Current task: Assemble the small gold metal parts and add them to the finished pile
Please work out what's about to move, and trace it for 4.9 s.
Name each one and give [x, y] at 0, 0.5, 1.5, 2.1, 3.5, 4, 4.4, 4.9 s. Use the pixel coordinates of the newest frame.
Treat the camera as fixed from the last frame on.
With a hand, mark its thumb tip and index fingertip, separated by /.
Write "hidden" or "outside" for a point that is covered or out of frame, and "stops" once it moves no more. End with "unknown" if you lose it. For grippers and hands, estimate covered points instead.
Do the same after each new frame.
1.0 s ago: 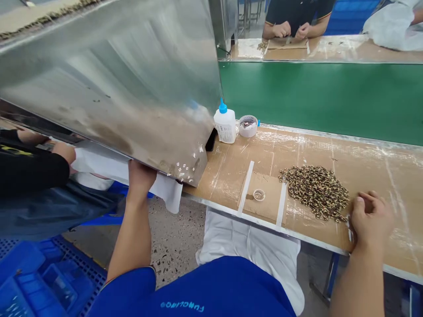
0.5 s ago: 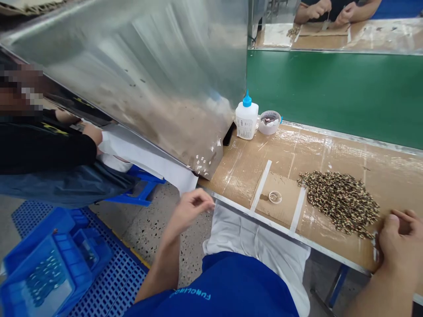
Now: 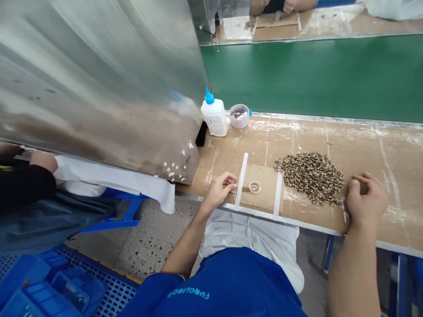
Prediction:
left hand: [237, 185]/[235, 182] [245, 192]/[241, 193] stops
right hand: [350, 183]/[349, 180] [353, 181]/[351, 180] [241, 279]/[238, 272] [169, 300]/[174, 296] [181, 269]/[204, 283] [198, 253]/[208, 271] [204, 252]/[214, 274] [259, 209]/[259, 212]

